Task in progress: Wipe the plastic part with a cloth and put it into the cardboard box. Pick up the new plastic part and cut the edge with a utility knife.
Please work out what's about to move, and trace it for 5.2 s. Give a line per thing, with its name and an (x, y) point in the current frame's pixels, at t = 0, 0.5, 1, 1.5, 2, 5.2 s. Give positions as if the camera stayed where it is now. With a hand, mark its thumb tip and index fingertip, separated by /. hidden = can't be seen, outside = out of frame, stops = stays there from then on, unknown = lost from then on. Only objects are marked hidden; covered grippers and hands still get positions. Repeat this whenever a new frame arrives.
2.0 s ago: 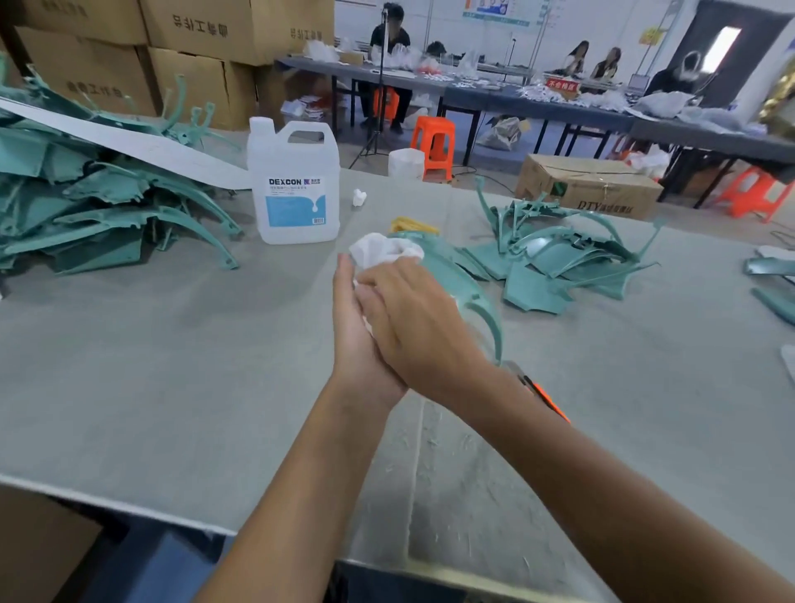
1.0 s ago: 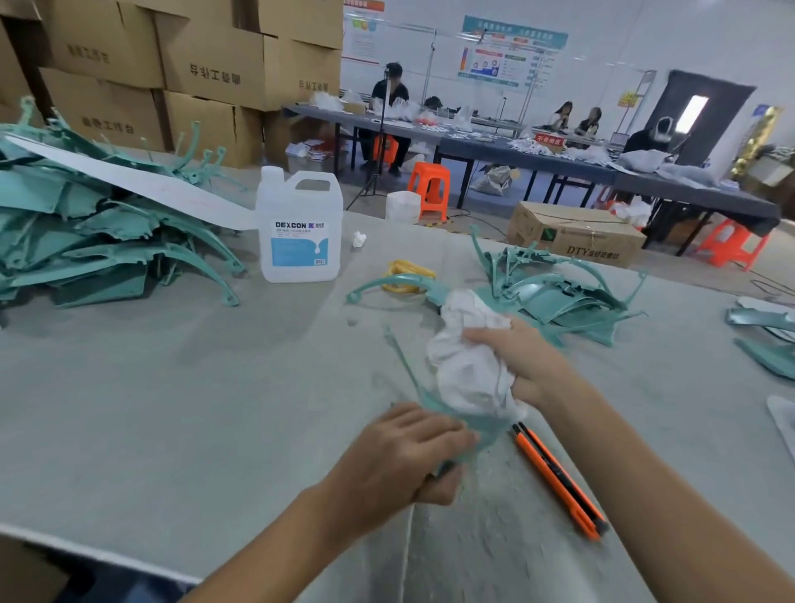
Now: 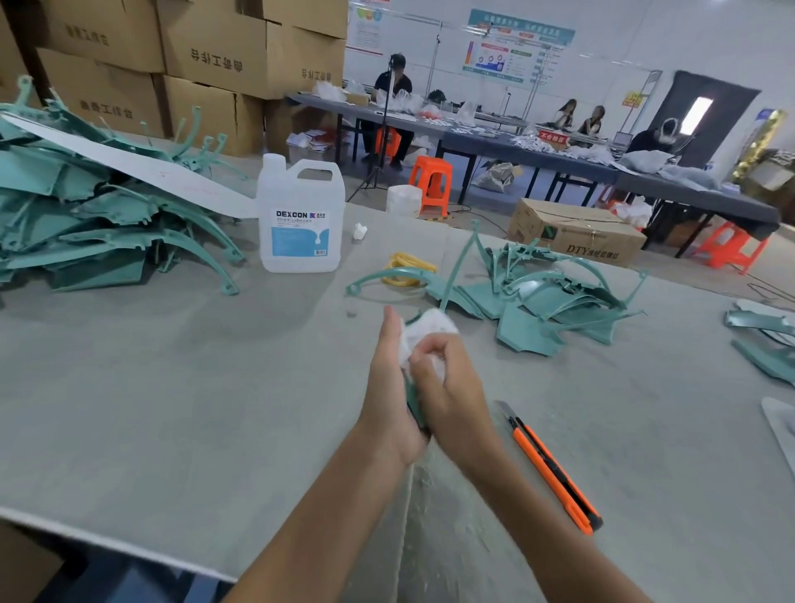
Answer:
teal plastic part with long curved arm: (416, 392) (427, 354) (430, 371) (419, 370) (430, 442) hidden
white cloth: (427, 336) (446, 288) (441, 303) (488, 339) (485, 244) (597, 413)
left hand: (400, 309)/(445, 337) (428, 300)/(449, 303) (409, 321)/(442, 320) (402, 360)/(409, 341) (408, 452)/(429, 433) unknown
right hand: (416, 353)/(416, 350) (437, 309)/(428, 315) (449, 313)/(438, 312) (498, 283)/(492, 301) (511, 217)/(513, 235) unknown

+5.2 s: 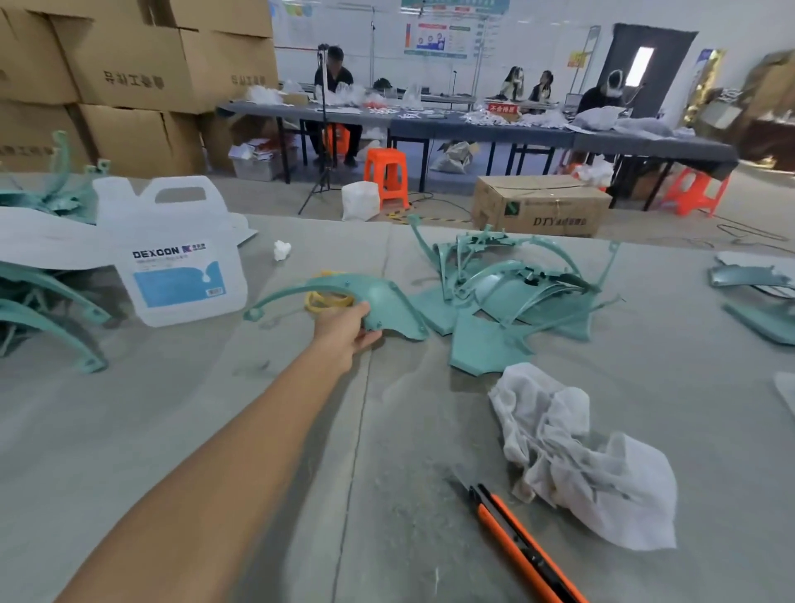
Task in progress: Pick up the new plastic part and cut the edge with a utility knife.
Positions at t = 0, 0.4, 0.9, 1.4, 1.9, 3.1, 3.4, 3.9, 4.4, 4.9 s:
teal plastic part with long curved arm: hidden hidden outside (352, 556) (327, 521) (332, 519) (330, 524) (332, 530) (341, 527) (319, 526)
orange and black utility knife: (522, 547) (515, 565) (502, 602) (428, 567) (390, 597) (428, 521) (496, 459) (409, 584) (478, 454) (524, 456)

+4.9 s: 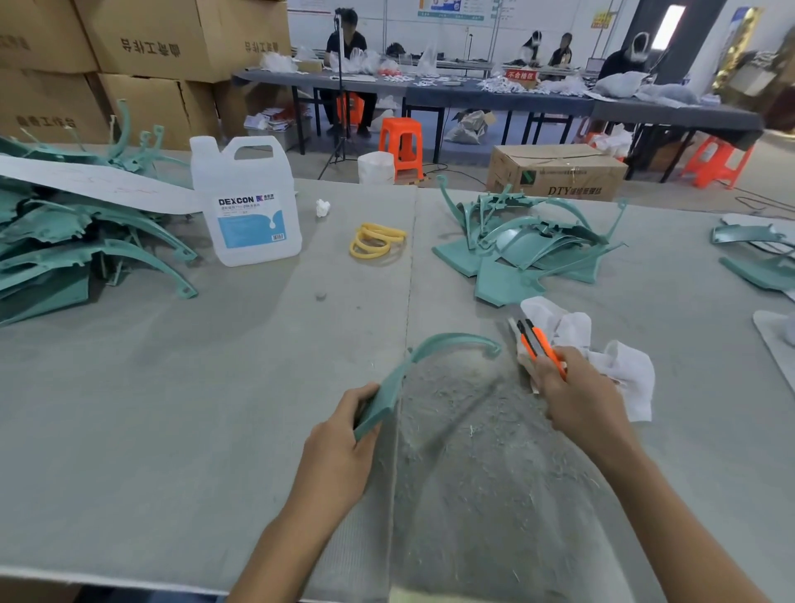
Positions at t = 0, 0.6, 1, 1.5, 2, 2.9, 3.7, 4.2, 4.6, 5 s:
teal plastic part with long curved arm: (384, 398) (384, 394) (367, 397) (363, 454) (363, 461) (333, 436) (349, 426) stops
orange and black utility knife: (538, 347) (530, 363) (470, 361) (496, 337) (441, 393) (457, 401) (415, 412) (415, 409) (417, 407) (423, 424)
left hand: (380, 411)/(379, 387) (379, 412)/(377, 385) (372, 401)/(376, 381) (364, 463)/(382, 438) (366, 467)/(384, 448) (318, 436)/(261, 382) (383, 453)/(332, 380) (383, 455)/(332, 379) (383, 469)/(333, 380) (386, 469)/(341, 386)
right hand: (539, 351)/(542, 373) (531, 370)/(537, 373) (473, 379)/(472, 380) (504, 344)/(507, 338) (449, 403)/(449, 396) (463, 412)/(454, 396) (422, 420)/(412, 400) (424, 416)/(412, 396) (424, 413)/(420, 406) (431, 425)/(422, 417)

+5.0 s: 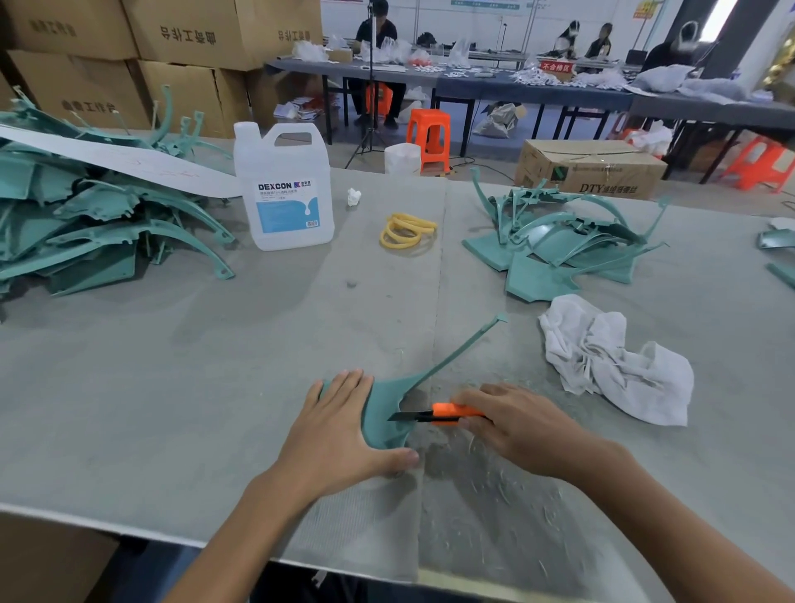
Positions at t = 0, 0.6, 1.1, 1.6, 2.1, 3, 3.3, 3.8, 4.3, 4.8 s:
teal plastic part with long curved arm: (379, 412) (380, 417) (354, 428) (367, 424) (364, 428) (368, 430) (369, 431) (369, 429) (368, 437) (382, 420)
orange and black utility knife: (452, 413) (475, 387) (559, 386) (534, 354) (530, 345) (504, 338) (501, 338) (509, 343) (528, 335) (544, 379)
left hand: (417, 453)/(372, 371) (418, 455)/(367, 374) (467, 340)/(466, 336) (471, 348)/(455, 358) (467, 338)/(450, 357) (463, 334)/(448, 351) (462, 335)/(449, 352) (463, 335)/(450, 353) (469, 341)/(452, 359) (400, 456)/(378, 387)
right hand: (460, 414)/(452, 406) (481, 398)/(481, 392) (550, 400)/(544, 374) (537, 357)/(539, 371) (529, 346)/(528, 363) (502, 342)/(508, 351) (503, 341)/(509, 350) (509, 345)/(517, 351) (528, 340)/(531, 351) (538, 394)/(535, 397)

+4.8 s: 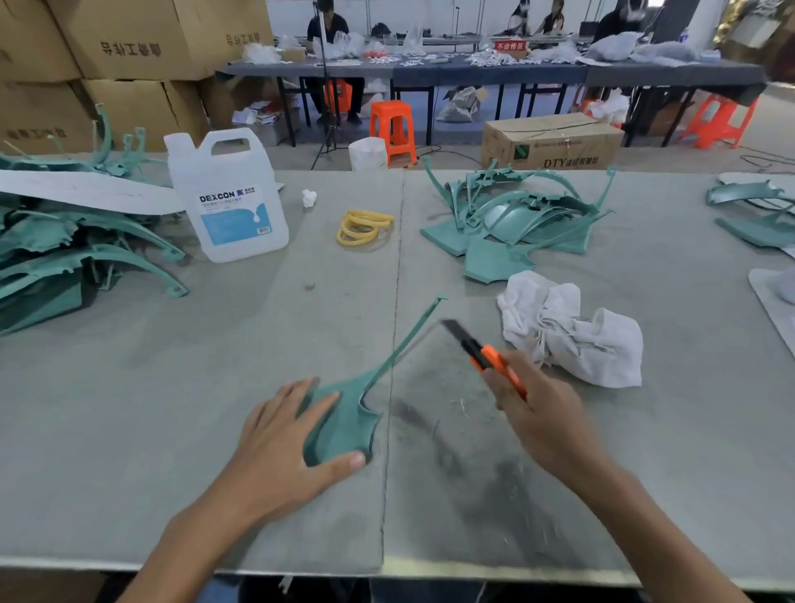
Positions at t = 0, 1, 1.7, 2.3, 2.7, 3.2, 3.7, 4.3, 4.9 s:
teal plastic part with long curved arm: (340, 420) (334, 419) (336, 417) (337, 418) (339, 413) (331, 418) (327, 385) (332, 378) (325, 378)
orange and black utility knife: (492, 359) (420, 413) (418, 416) (427, 414) (427, 425) (460, 411) (385, 394) (411, 346) (388, 353)
left hand: (357, 454)/(337, 387) (356, 451)/(331, 388) (355, 451)/(329, 388) (359, 458)/(329, 386) (355, 453)/(330, 386) (332, 478)/(319, 395) (318, 400)/(330, 378) (317, 399)/(328, 385) (319, 392)/(306, 431)
right hand: (487, 375)/(486, 378) (418, 419)/(417, 414) (416, 424)/(414, 416) (424, 426)/(422, 413) (425, 434)/(421, 420) (457, 429)/(453, 428) (386, 408)/(366, 371) (406, 351)/(404, 325) (386, 361)/(383, 325)

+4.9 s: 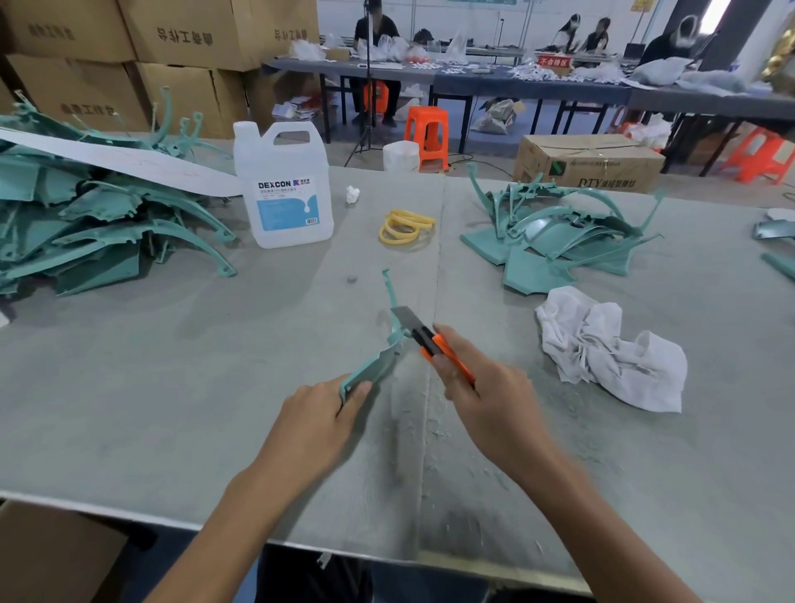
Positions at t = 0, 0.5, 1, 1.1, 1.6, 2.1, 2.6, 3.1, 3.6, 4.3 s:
teal plastic part with long curved arm: (374, 367) (369, 370) (369, 360) (369, 360) (370, 353) (416, 391) (426, 366) (419, 383) (426, 369) (428, 372)
orange and black utility knife: (441, 348) (411, 366) (442, 356) (430, 354) (487, 323) (485, 321) (456, 323) (408, 359) (461, 313) (459, 313)
left hand: (367, 380)/(354, 415) (365, 377)/(341, 417) (358, 373)/(330, 416) (358, 373)/(327, 416) (356, 364)/(360, 350) (377, 344)/(406, 352) (417, 388)/(430, 377) (407, 386)/(423, 379) (413, 395)/(425, 389) (418, 399)/(432, 388)
right hand: (440, 355)/(438, 321) (408, 378)/(404, 337) (440, 362)/(436, 329) (426, 363)/(423, 327) (471, 325)/(475, 332) (442, 352)/(482, 340) (449, 321)/(464, 328) (398, 363)/(404, 353) (464, 307)/(471, 307) (451, 316)/(472, 307)

